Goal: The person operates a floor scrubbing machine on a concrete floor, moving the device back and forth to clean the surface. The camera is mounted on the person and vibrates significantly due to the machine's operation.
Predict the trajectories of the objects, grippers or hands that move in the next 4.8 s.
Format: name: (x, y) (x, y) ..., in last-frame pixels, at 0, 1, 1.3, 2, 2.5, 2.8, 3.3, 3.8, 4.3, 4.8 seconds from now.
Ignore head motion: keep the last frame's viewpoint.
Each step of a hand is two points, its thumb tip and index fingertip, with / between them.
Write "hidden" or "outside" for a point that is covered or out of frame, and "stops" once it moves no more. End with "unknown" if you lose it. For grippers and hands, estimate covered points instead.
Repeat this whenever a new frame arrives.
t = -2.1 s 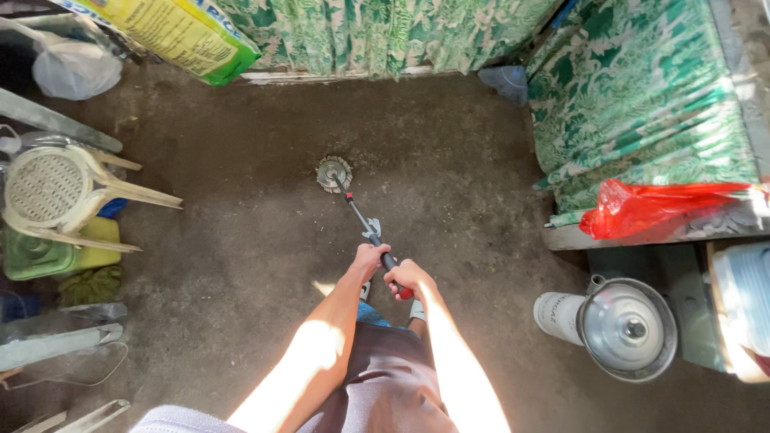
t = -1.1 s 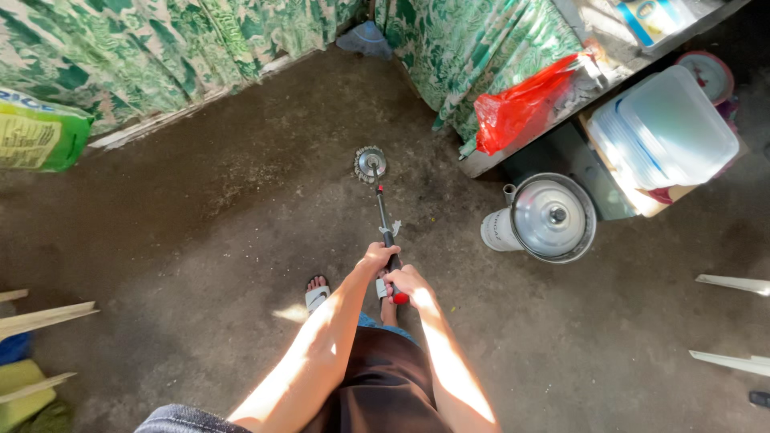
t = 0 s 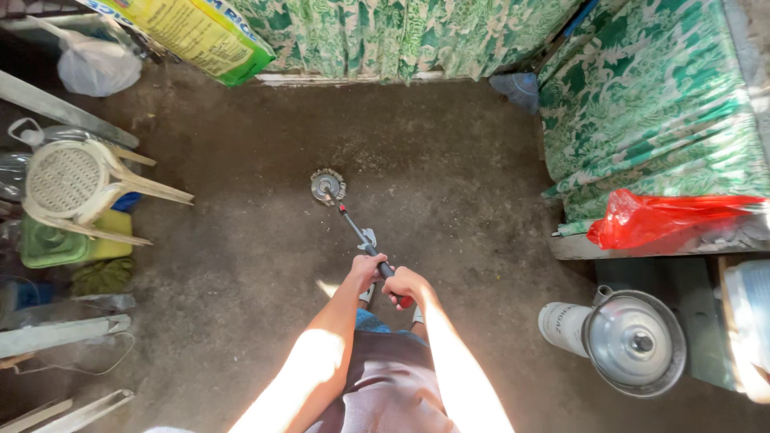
spin mop with round head and red-tipped handle: (351, 223) (469, 240) (466, 241) (346, 216) (333, 208) (375, 206) (498, 225) (453, 210) (341, 219) (361, 209)
left hand: (385, 255)/(385, 258) (484, 289)/(480, 291) (474, 286)/(469, 289) (377, 242)/(376, 247) (372, 231)/(371, 234) (412, 239)/(411, 242) (501, 271)/(497, 275) (465, 253)/(464, 256) (376, 243)/(376, 245) (396, 240)/(395, 243)
right hand: (387, 290)/(391, 293) (476, 322)/(478, 328) (459, 312)/(459, 316) (378, 281)/(380, 281) (372, 261)/(377, 264) (410, 266)/(415, 273) (486, 298)/(488, 298) (457, 287)/(461, 287) (379, 277)/(382, 277) (393, 275)/(397, 277)

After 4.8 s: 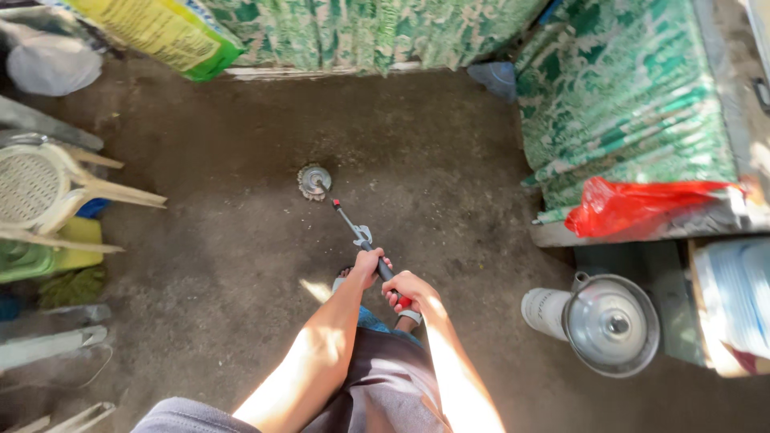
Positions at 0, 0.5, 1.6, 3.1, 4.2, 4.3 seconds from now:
spin mop with round head and red-tipped handle: (348, 220) (465, 235) (343, 217) (435, 232) (341, 212) (366, 216)
left hand: (385, 249)/(385, 252) (479, 280)/(477, 282) (368, 244)/(368, 247) (445, 270)/(443, 271) (376, 245)/(373, 247) (395, 251)/(392, 253)
right hand: (383, 289)/(387, 291) (469, 317)/(471, 318) (363, 285)/(365, 286) (434, 306)/(438, 308) (377, 286)/(379, 286) (393, 292)/(395, 294)

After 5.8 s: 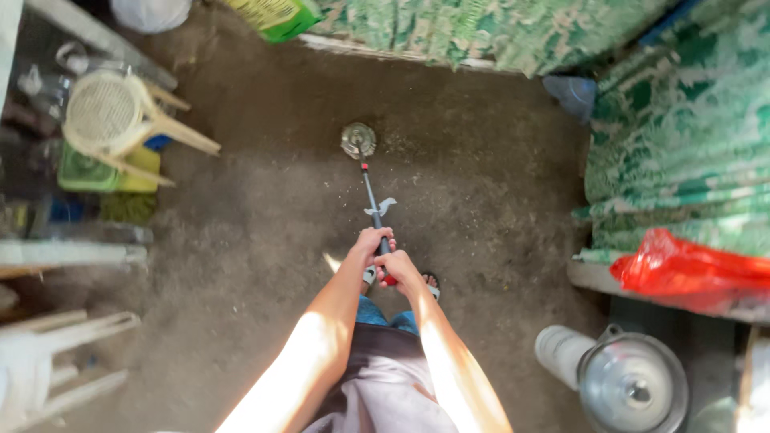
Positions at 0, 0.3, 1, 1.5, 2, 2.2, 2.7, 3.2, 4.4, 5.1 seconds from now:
spin mop with round head and red-tipped handle: (369, 190) (347, 215) (444, 211) (438, 210) (338, 208) (300, 228) (340, 234) (451, 222) (413, 197) (460, 204)
left hand: (392, 230)/(389, 232) (376, 248)/(372, 250) (445, 258)/(444, 263) (430, 250)/(428, 264) (360, 242)/(364, 255) (337, 254)/(342, 265) (385, 256)/(387, 259) (452, 258)/(449, 266) (433, 223)/(433, 229) (466, 246)/(462, 247)
right hand: (376, 262)/(378, 263) (363, 283)/(365, 283) (425, 272)/(423, 277) (409, 269)/(406, 270) (343, 280)/(344, 273) (326, 294)/(328, 289) (377, 297)/(381, 292) (422, 280)/(422, 283) (436, 273)/(436, 275) (452, 287)/(455, 292)

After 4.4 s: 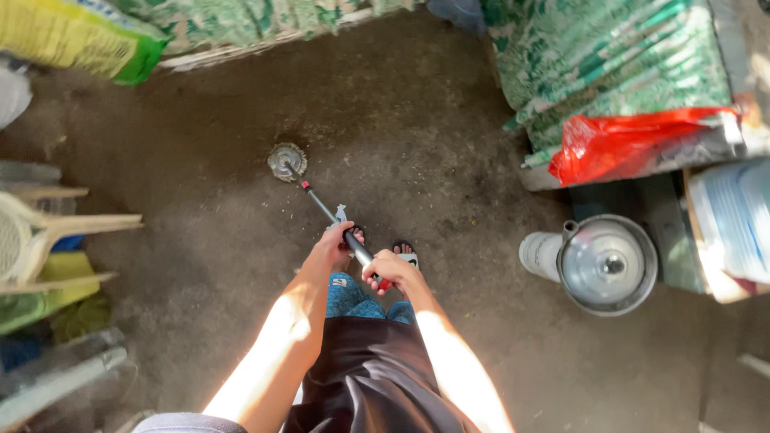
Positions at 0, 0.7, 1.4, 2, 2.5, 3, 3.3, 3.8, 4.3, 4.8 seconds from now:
spin mop with round head and red-tipped handle: (321, 206) (370, 194) (297, 230) (304, 189) (389, 181) (334, 171) (297, 180) (341, 187) (361, 188) (286, 195)
left hand: (354, 221)/(357, 226) (395, 230)/(392, 231) (335, 241)/(343, 244) (345, 220)/(347, 225) (400, 222)/(398, 228) (356, 207)/(356, 213) (327, 209)/(327, 219) (377, 220)/(377, 226) (384, 231)/(376, 249) (321, 220)/(319, 235)
right hand: (365, 275)/(367, 276) (387, 281)/(392, 284) (351, 293)/(357, 295) (347, 274)/(350, 277) (363, 265)/(363, 270) (338, 260)/(340, 264) (312, 261)/(317, 263) (367, 269)/(369, 271) (371, 282)/(374, 285) (328, 265)/(331, 270)

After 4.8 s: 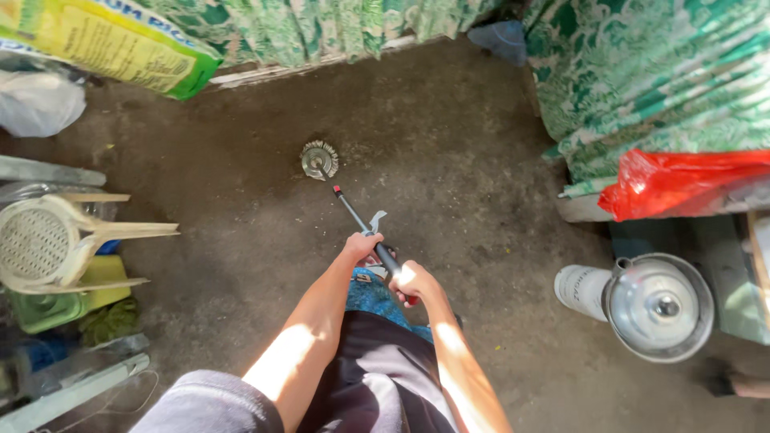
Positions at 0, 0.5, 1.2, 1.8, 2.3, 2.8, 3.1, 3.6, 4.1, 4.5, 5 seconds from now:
spin mop with round head and red-tipped handle: (353, 210) (346, 208) (425, 207) (386, 203) (331, 212) (382, 192) (450, 207) (425, 199) (314, 214) (307, 226) (443, 204)
left hand: (381, 237)/(376, 252) (387, 231)/(384, 239) (437, 246)/(429, 255) (404, 238)/(398, 250) (362, 237)/(361, 250) (407, 223)/(400, 238) (457, 241)/(446, 250) (432, 234)/(422, 242) (351, 234)/(341, 245) (346, 239)/(343, 252) (453, 241)/(440, 250)
right hand: (393, 285)/(395, 290) (393, 284)/(398, 288) (418, 297)/(419, 302) (394, 288)/(397, 294) (371, 288)/(374, 281) (408, 271)/(409, 276) (434, 282)/(435, 287) (417, 278)/(416, 284) (358, 281)/(364, 284) (362, 282)/(365, 281) (435, 289)/(435, 293)

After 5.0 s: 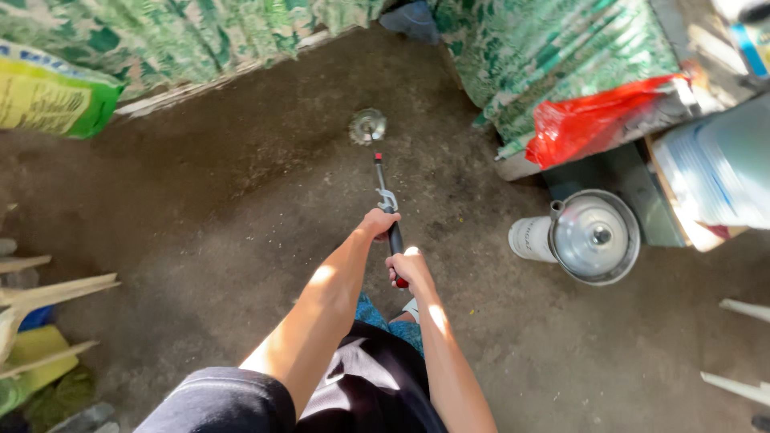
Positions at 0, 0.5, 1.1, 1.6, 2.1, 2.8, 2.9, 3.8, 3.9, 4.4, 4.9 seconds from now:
spin mop with round head and red-tipped handle: (381, 182) (452, 210) (346, 185) (272, 222) (352, 199) (478, 220) (472, 216) (258, 234) (252, 244) (308, 205) (431, 213)
left hand: (400, 215)/(391, 227) (448, 240)/(436, 245) (366, 215)/(358, 227) (315, 235)/(310, 247) (380, 227)/(372, 240) (476, 253)/(461, 258) (468, 249)/(454, 255) (302, 243)/(298, 256) (299, 247)/(295, 262) (348, 227)/(344, 240) (443, 249)/(431, 257)
right hand: (389, 263)/(391, 267) (425, 272)/(422, 277) (363, 258)/(364, 265) (329, 276)/(332, 275) (383, 274)/(385, 279) (463, 292)/(463, 299) (454, 287)/(453, 295) (326, 278)/(330, 279) (326, 280)/(331, 281) (359, 270)/(365, 273) (436, 298)/(438, 303)

